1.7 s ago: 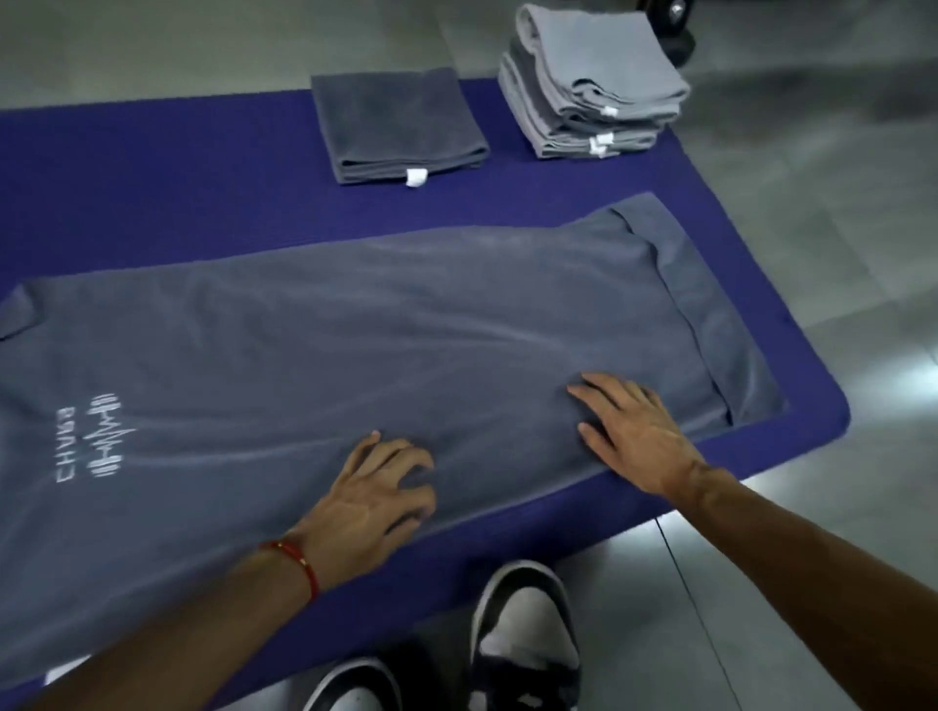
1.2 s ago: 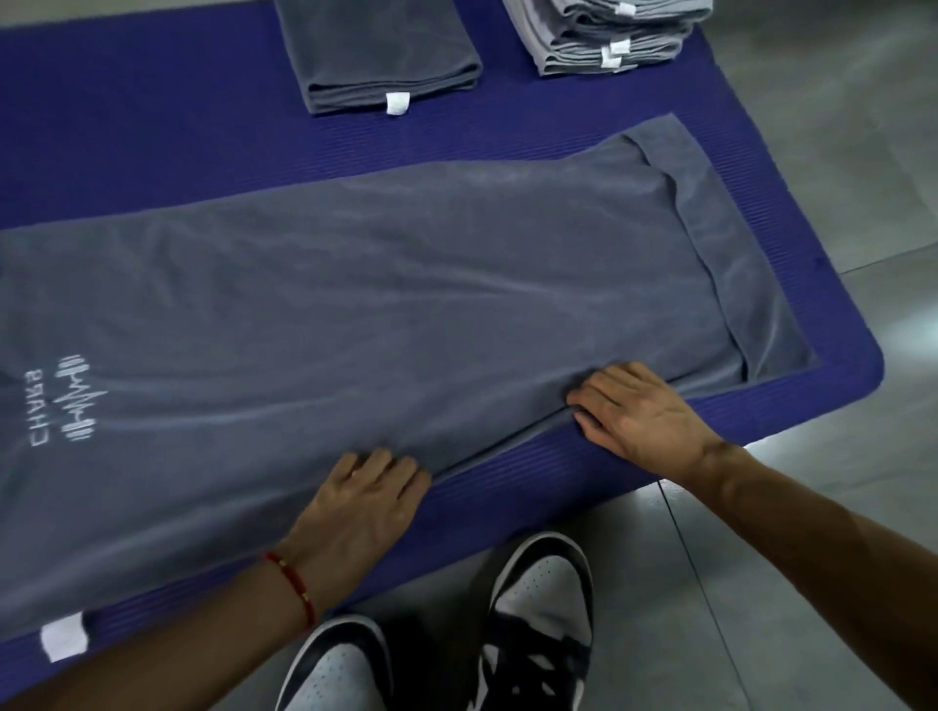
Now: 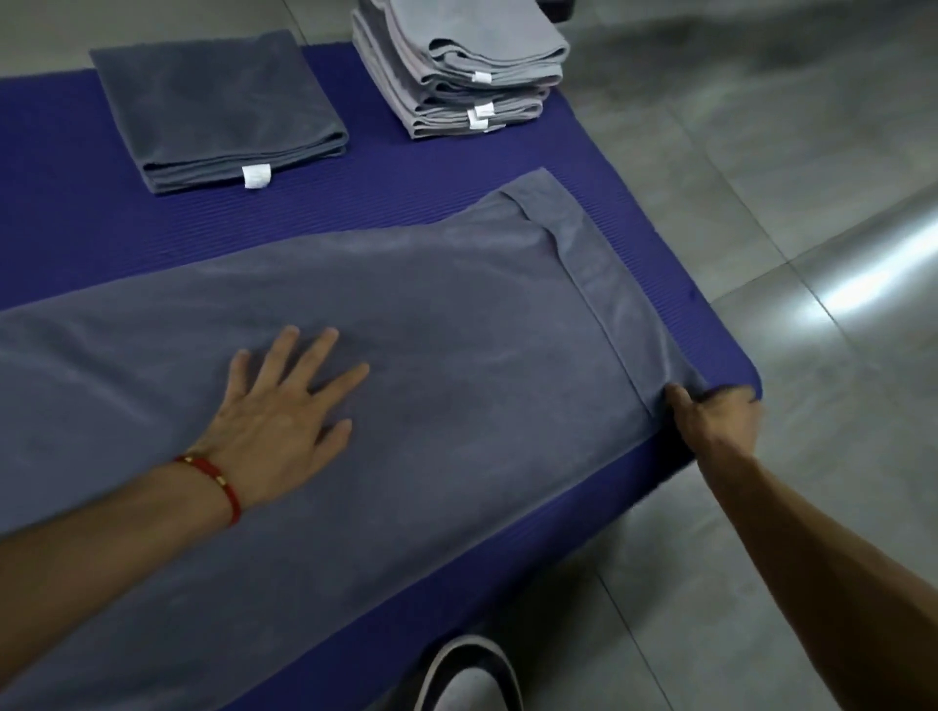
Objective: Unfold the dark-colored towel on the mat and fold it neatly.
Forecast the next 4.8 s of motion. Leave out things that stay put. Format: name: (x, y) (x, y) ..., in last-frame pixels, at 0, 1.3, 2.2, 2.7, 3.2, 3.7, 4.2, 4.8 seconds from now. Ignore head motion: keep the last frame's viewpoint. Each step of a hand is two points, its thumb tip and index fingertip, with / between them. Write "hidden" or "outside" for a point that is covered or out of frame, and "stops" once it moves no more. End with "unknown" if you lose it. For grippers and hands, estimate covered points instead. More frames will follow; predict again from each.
dark gray towel with white logo: (278, 440) (316, 415) (316, 415) (264, 466) (224, 481) (302, 449) (442, 368) (457, 351)
left hand: (343, 425)/(350, 374) (333, 340)/(329, 286) outside outside outside outside (227, 90)/(227, 106) (544, 128)/(547, 126)
right hand: (663, 381)/(699, 408) (489, 207)/(518, 179) (105, 573)/(118, 496) outside outside (97, 438)/(84, 464) (651, 307)/(656, 332) (711, 392)/(699, 391)

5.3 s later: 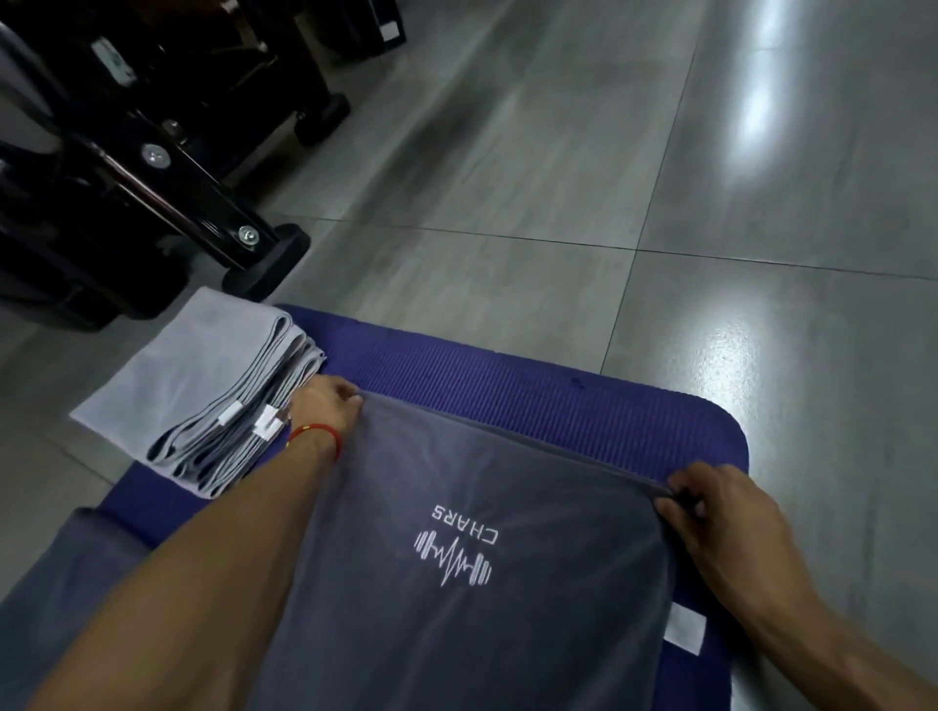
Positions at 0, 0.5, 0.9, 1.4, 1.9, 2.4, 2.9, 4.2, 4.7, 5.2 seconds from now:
dark gray towel with white logo: (454, 586) (440, 598) outside hidden hidden outside outside outside outside outside
left hand: (355, 399)/(358, 397) (308, 408)/(311, 381) outside unknown
right hand: (664, 499)/(669, 500) (663, 485)/(673, 492) (522, 424)/(520, 417) unknown

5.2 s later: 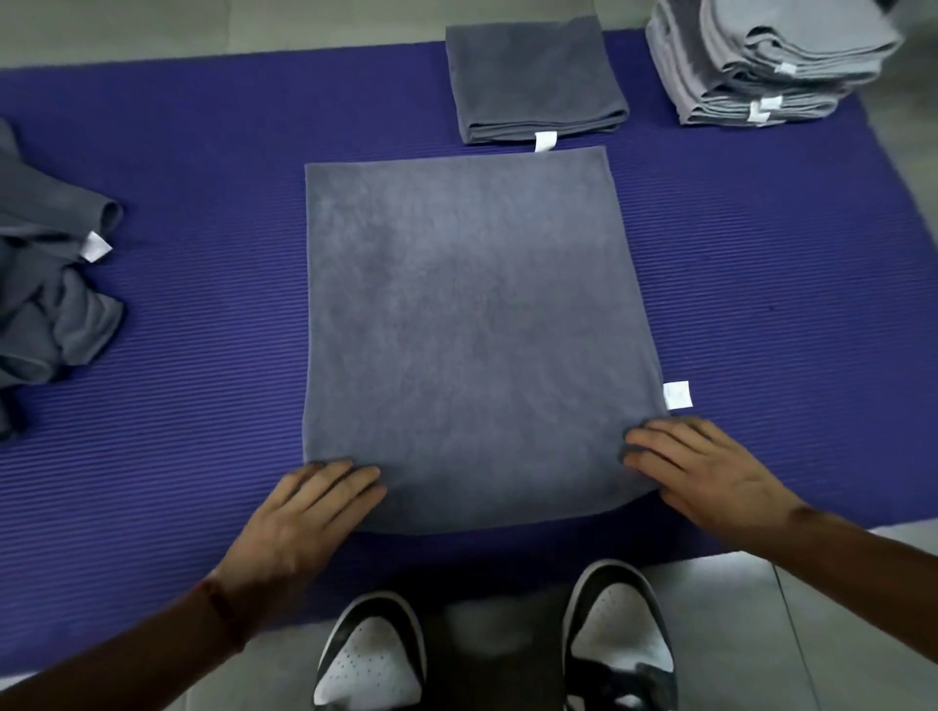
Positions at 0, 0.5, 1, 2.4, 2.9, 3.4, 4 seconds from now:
dark gray towel with white logo: (476, 337) (476, 296) (483, 359) (483, 340) stops
left hand: (333, 519)/(374, 484) (332, 353)/(336, 355) (293, 424)/(293, 434) (315, 347)/(293, 342) (361, 395)/(358, 350) (456, 391)/(465, 337) (483, 403)/(498, 352)
right hand: (664, 480)/(629, 454) (632, 326)/(630, 335) (664, 375)/(670, 390) (632, 296)/(652, 290) (595, 349)/(611, 291) (621, 327)/(655, 295) (612, 306)/(617, 312)

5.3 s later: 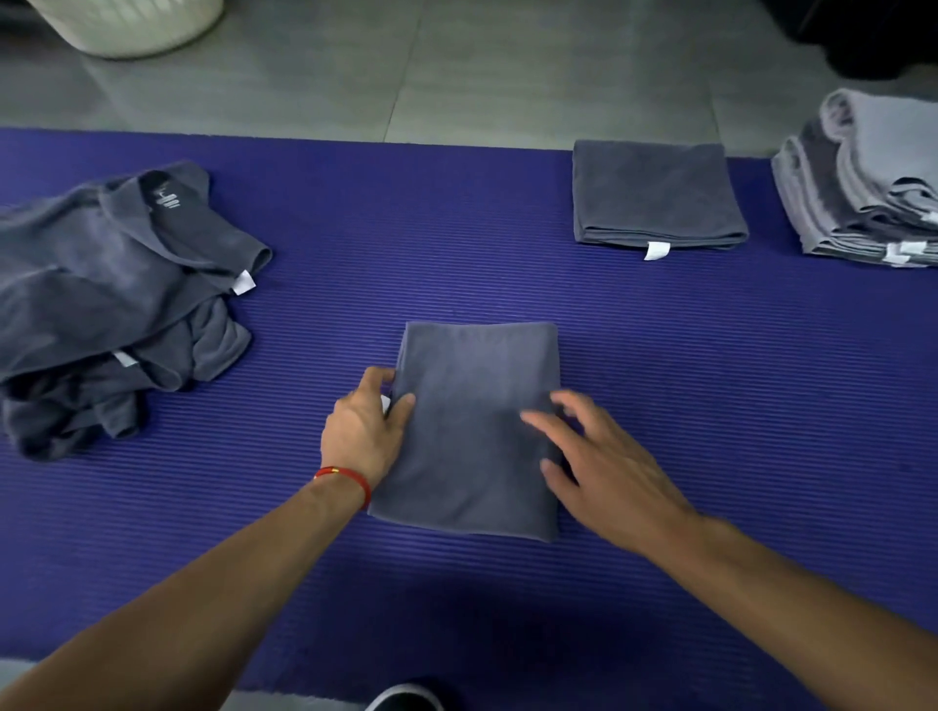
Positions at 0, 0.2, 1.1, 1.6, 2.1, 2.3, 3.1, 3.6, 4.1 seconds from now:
dark gray towel with white logo: (472, 428) (472, 430) (490, 427) (572, 410) (668, 258) (695, 149) (661, 183) stops
dark gray towel with white logo: (110, 271) (110, 271) (110, 271) (110, 271) (110, 271) (110, 271) (110, 271) outside outside
left hand: (411, 393)/(394, 377) (411, 400)/(389, 383) (447, 363)/(444, 351) (488, 433)/(487, 433) (595, 183)/(603, 194) (627, 111)/(629, 116) (268, 398)/(290, 365) (216, 304)/(229, 283) (465, 451)/(495, 443)
right hand: (542, 456)/(529, 404) (524, 413)/(520, 359) (556, 474)/(574, 463) (630, 439)/(639, 452) (788, 223)/(777, 230) (811, 127)/(803, 138) (467, 414)/(460, 396) (457, 451)/(445, 463) (475, 369)/(442, 385)

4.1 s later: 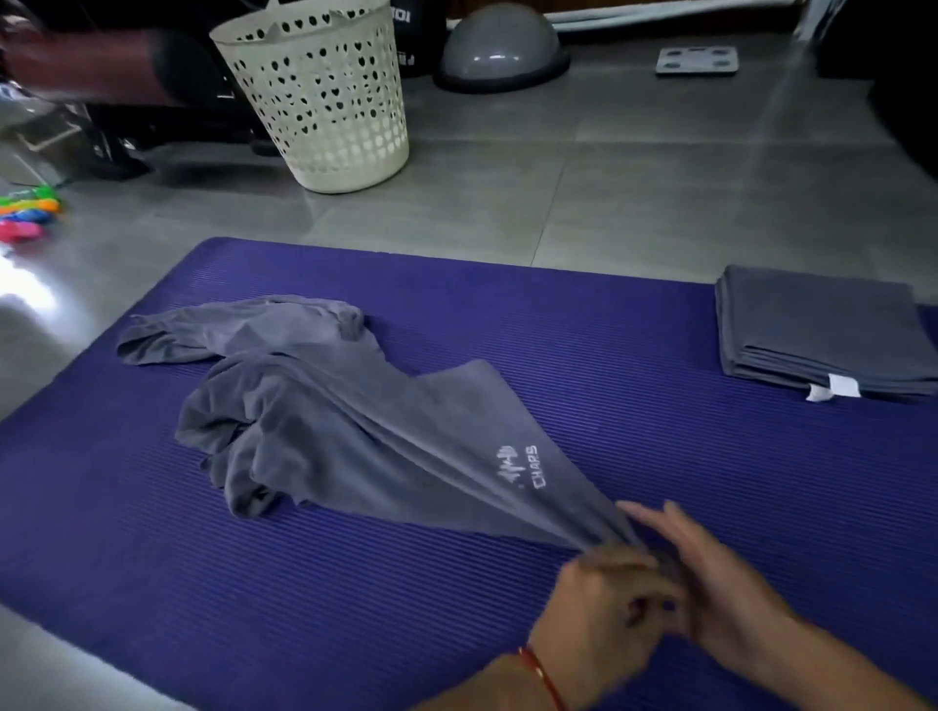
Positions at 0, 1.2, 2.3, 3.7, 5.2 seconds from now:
dark gray towel with white logo: (403, 447) (751, 608) outside (919, 670) outside
left hand: (645, 595)/(680, 592) (481, 542)/(487, 470) (694, 497)/(691, 479) (827, 506)/(826, 486) outside
right hand: (652, 506)/(613, 515) (818, 611)/(784, 590) (705, 601)/(727, 531) outside outside

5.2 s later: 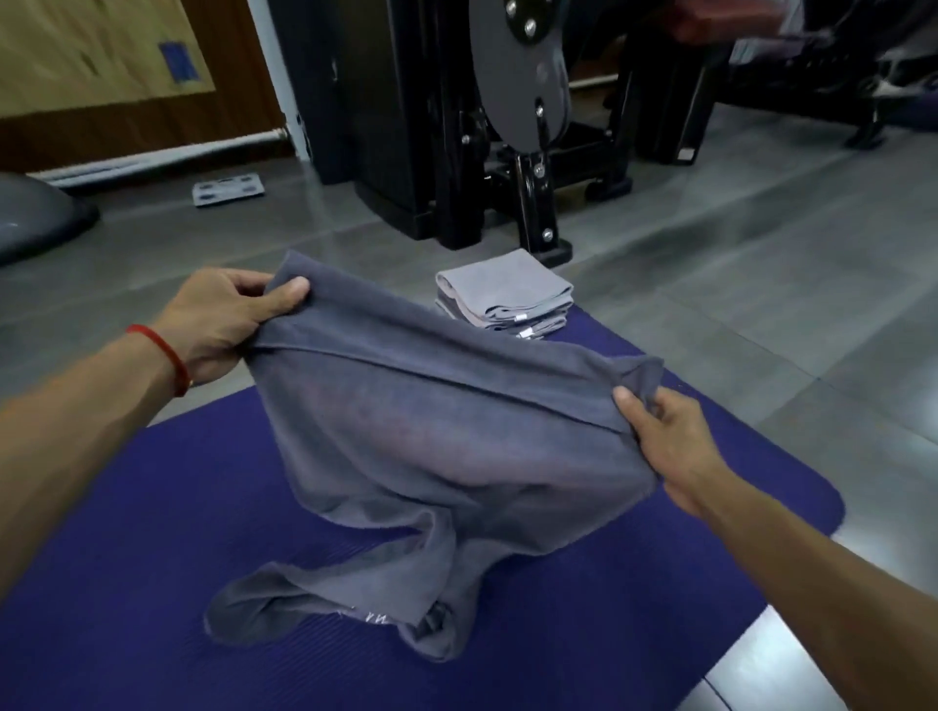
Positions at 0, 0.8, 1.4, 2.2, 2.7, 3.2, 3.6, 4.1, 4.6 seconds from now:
dark gray towel with white logo: (440, 447) (601, 490) (553, 500) (487, 557) (418, 658) (385, 614) (356, 614) (329, 685) (402, 616)
left hand: (310, 285)/(316, 292) (603, 327)/(601, 318) (385, 621)/(391, 570) outside outside outside outside outside outside
right hand: (619, 388)/(609, 399) (806, 489)/(795, 495) (531, 567)/(502, 509) (363, 584)/(338, 555) (216, 632)/(190, 620) (190, 466)/(161, 452) (105, 533)/(113, 529) (17, 602)/(26, 607) (292, 664)/(249, 655)

